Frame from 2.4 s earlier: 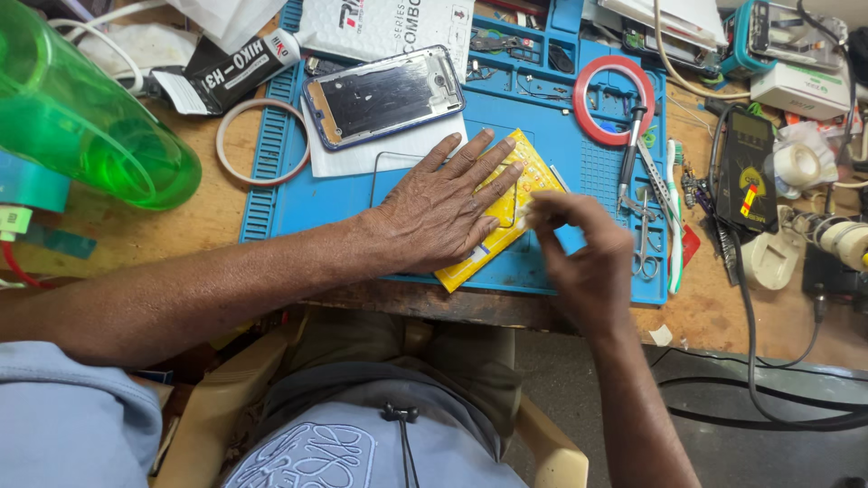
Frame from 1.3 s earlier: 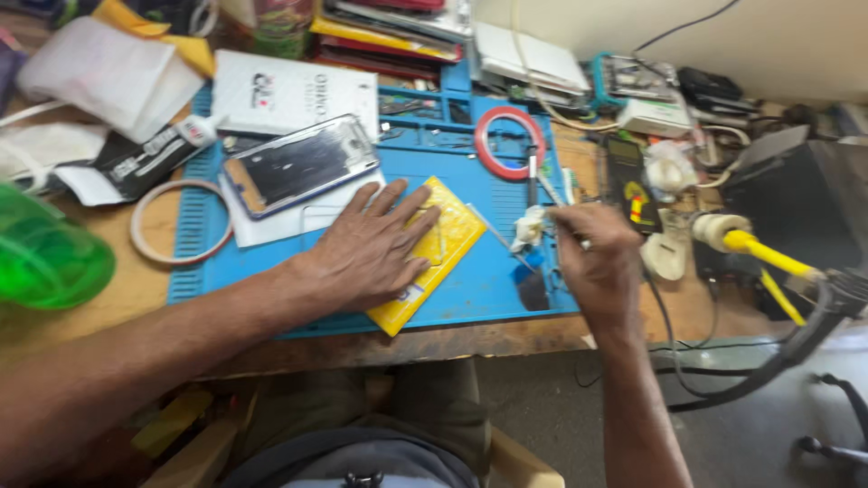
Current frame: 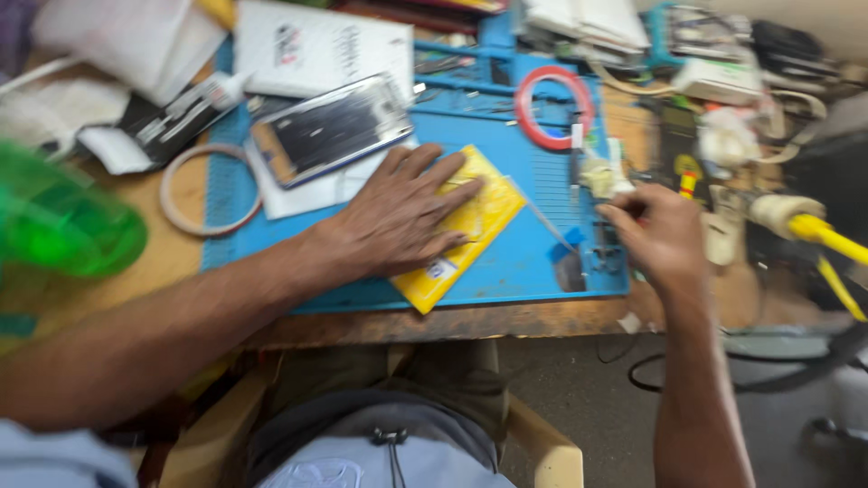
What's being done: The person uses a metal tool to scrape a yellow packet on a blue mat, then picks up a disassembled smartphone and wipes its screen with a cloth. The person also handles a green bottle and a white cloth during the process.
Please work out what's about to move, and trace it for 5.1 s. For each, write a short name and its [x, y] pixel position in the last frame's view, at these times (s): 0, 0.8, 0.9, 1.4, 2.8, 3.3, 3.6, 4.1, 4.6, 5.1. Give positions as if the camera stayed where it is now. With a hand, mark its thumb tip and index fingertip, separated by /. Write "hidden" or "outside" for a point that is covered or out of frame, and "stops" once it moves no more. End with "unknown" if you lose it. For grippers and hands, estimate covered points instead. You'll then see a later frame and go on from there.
small metal scraping blade: hidden [526, 267] [518, 260] [484, 321] [500, 230] [483, 240] [479, 239] stops
left hand: [461, 247]/[473, 183] [453, 260]/[471, 217] [454, 258]/[474, 210] [452, 252]/[465, 212] [457, 248]/[473, 199] stops
right hand: [600, 210]/[609, 207] [514, 265]/[510, 251] [506, 258]/[502, 243] [493, 308]/[474, 296] [502, 235]/[501, 224] [483, 242]/[484, 230] [481, 243]/[482, 232] stops

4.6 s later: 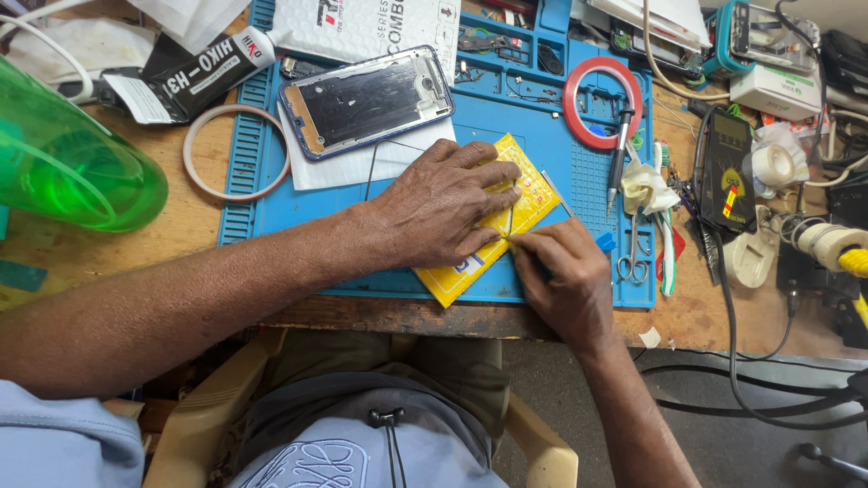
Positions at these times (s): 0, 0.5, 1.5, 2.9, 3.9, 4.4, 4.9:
thin black phone bezel frame: [442, 188] [442, 188] [442, 188] [442, 188] [442, 188] [453, 238] [452, 249]
small metal scraping blade: [513, 240] [516, 239] [520, 229] [522, 237] [519, 232] [544, 228] [533, 210]
left hand: [491, 244]/[511, 191] [492, 242]/[514, 190] [491, 243]/[513, 192] [489, 244]/[508, 191] [489, 240]/[513, 188] [485, 234]/[478, 177] [492, 244]/[499, 191]
right hand: [517, 245]/[520, 235] [517, 248]/[520, 237] [522, 236]/[522, 224] [524, 238]/[524, 228] [519, 243]/[518, 231] [547, 230]/[547, 220] [536, 214]/[535, 202]

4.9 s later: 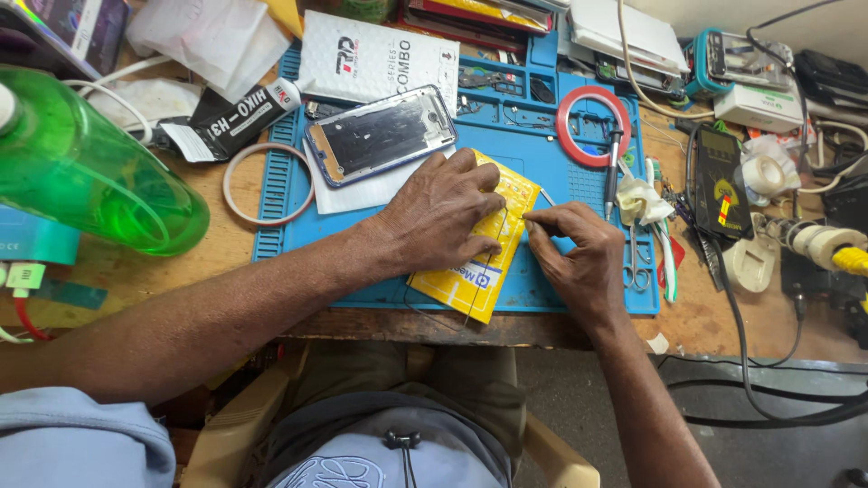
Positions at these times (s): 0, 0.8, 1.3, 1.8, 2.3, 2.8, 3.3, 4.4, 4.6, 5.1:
thin black phone bezel frame: [456, 260] [456, 260] [456, 260] [456, 260] [456, 260] [456, 260] [456, 260] [461, 236] [458, 229] [458, 229]
small metal scraping blade: [529, 221] [516, 211] [522, 211] [513, 213] [520, 218] [514, 224] [506, 237] [510, 223] [509, 239] [504, 240]
left hand: [493, 255]/[496, 207] [491, 257]/[493, 210] [491, 259]/[484, 205] [491, 259]/[483, 203] [492, 255]/[498, 197] [488, 261]/[494, 207] [487, 257]/[494, 203] [487, 274]/[502, 180] stops
right hand: [532, 225]/[530, 214] [518, 220]/[519, 211] [522, 219]/[523, 205] [513, 222]/[512, 207] [522, 225]/[521, 211] [512, 227]/[514, 215] [511, 232]/[511, 222] [509, 233]/[510, 225] [509, 243]/[509, 233] [501, 246]/[501, 237]

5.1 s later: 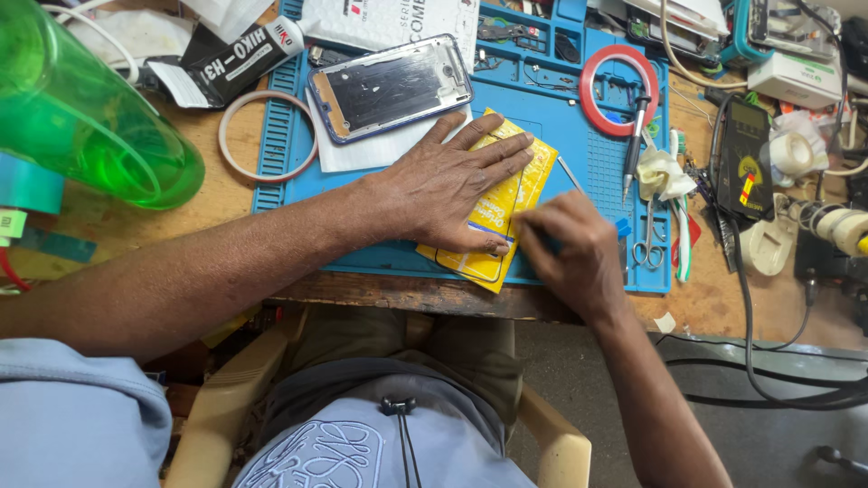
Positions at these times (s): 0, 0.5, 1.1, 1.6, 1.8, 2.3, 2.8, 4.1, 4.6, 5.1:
thin black phone bezel frame: [477, 207] [477, 207] [477, 207] [477, 207] [477, 207] [477, 207] [477, 207] [477, 207] [479, 202] [467, 176]
small metal scraping blade: [521, 220] [528, 226] [527, 215] [517, 237] [521, 211] [520, 206] [517, 222] [524, 259] [535, 237] [520, 227]
left hand: [499, 250]/[524, 150] [497, 257]/[521, 151] [498, 271]/[530, 158] [500, 267]/[529, 156] [498, 267]/[529, 160] [493, 269]/[529, 161] [488, 269]/[525, 159] [492, 273]/[529, 154] [475, 257]/[520, 201] [480, 249]/[526, 197]
right hand: [517, 225]/[517, 216] [531, 235]/[528, 222] [531, 222]/[530, 209] [516, 234]/[518, 222] [520, 231]/[522, 219] [522, 223]/[522, 209] [518, 228]/[519, 214] [515, 257]/[511, 244] [539, 243]/[537, 232] [521, 239]/[521, 225]

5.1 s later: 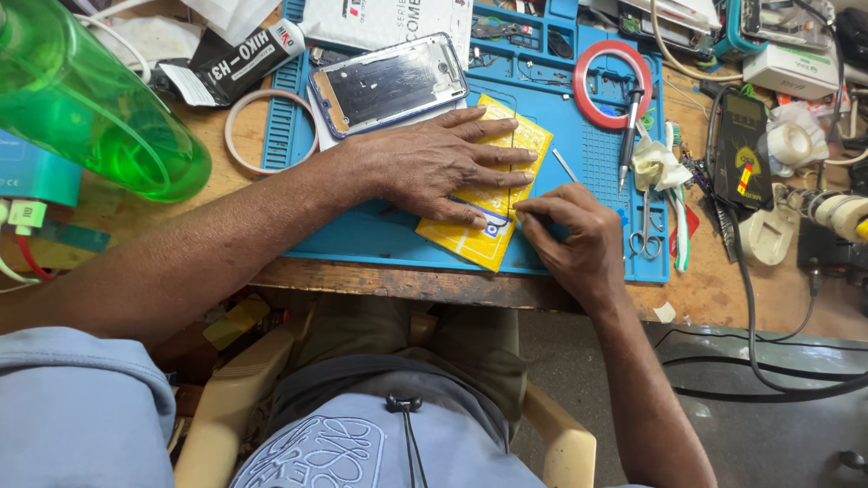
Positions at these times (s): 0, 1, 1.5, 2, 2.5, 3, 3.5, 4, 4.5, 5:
yellow packet: [488, 187] [502, 184] [511, 190] [532, 201] [519, 208] [517, 216] stops
thin black phone bezel frame: [468, 160] [478, 159] [477, 182] [486, 183] [471, 188] stops
small metal scraping blade: [522, 210] [506, 286] [509, 287] [481, 299] [559, 269] [559, 200] [552, 194] [554, 199] [555, 190] [550, 188]
left hand: [484, 233]/[529, 181] [472, 230]/[531, 184] [517, 244]/[519, 163] [539, 213]/[549, 162] [515, 248]/[525, 188] [507, 257]/[533, 189] [506, 256]/[529, 188] stops
right hand: [524, 221]/[523, 207] [517, 273]/[517, 262] [512, 294]/[520, 284] [492, 305]/[496, 294] [560, 272]/[567, 261] [563, 208]/[566, 201] [556, 205]/[561, 197] [556, 203]/[560, 195] [558, 199]/[561, 187] [557, 193]/[557, 182]

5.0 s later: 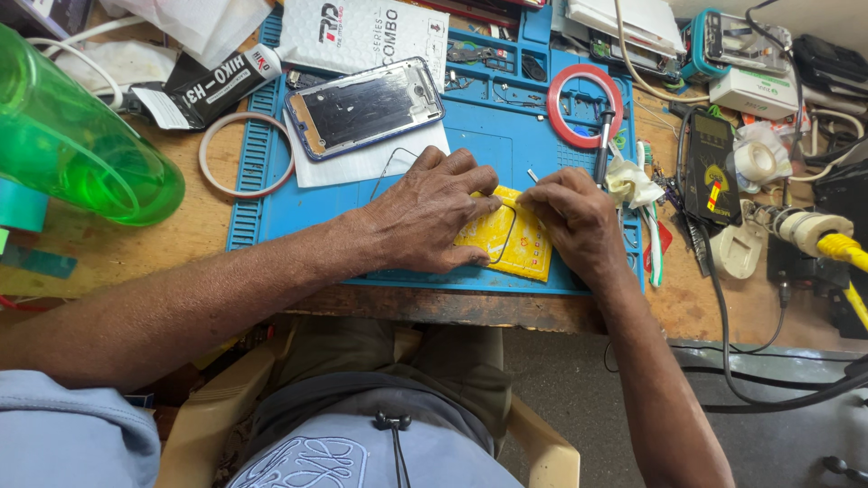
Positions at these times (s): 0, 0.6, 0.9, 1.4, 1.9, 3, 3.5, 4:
small metal scraping blade: [519, 202] [519, 206] [521, 209] [527, 209] [525, 213] [524, 217] [524, 213] [524, 220]
right hand: [527, 207]/[526, 196] [527, 209]/[525, 198] [533, 213]/[528, 200] [536, 214]/[530, 202] [532, 221]/[531, 209] stops

